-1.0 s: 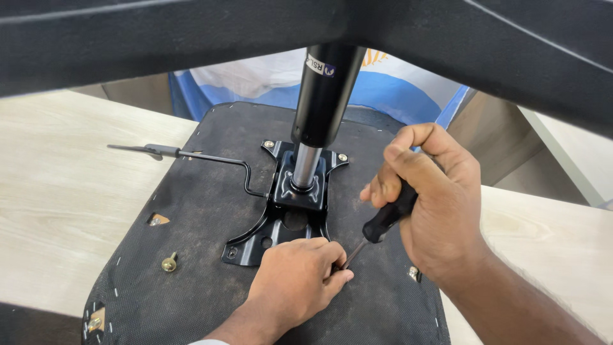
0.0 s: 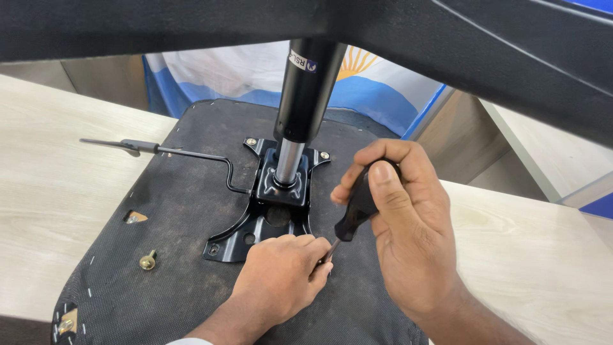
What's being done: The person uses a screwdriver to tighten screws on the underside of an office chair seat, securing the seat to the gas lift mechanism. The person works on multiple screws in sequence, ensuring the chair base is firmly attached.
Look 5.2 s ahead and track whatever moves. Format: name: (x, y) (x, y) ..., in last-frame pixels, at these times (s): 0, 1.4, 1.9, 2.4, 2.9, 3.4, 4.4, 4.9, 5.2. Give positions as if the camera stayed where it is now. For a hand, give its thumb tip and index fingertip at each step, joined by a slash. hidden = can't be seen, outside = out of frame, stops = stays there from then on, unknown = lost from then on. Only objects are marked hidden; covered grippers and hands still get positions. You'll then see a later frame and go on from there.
black-handled screwdriver: (351, 219) (363, 221) (369, 213) (366, 214) (373, 221) (376, 218) (364, 218) (369, 219) (377, 229)
right hand: (388, 163)/(361, 160) (381, 165)/(368, 151) (371, 161)/(382, 144) (372, 196)/(385, 173) (403, 201)/(376, 174) (376, 168)/(380, 166) (369, 155)/(355, 149) (375, 171)/(369, 162) (407, 200)/(393, 194)

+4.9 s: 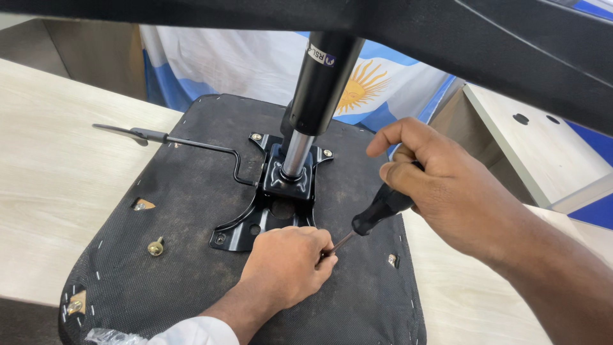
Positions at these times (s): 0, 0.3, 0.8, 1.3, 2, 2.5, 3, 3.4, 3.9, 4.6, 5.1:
black-handled screwdriver: (375, 212) (384, 220) (381, 213) (365, 204) (374, 207) (375, 208) (376, 206) (378, 213) (375, 204) stops
right hand: (383, 166)/(377, 158) (413, 193)/(400, 187) (378, 156)/(399, 162) (382, 157)/(380, 146) (383, 160)/(387, 147) (400, 159)/(408, 153) (434, 135)/(399, 154) (408, 138)/(406, 165) (399, 138)/(405, 158) (433, 151)/(395, 154) (400, 176)/(400, 160)

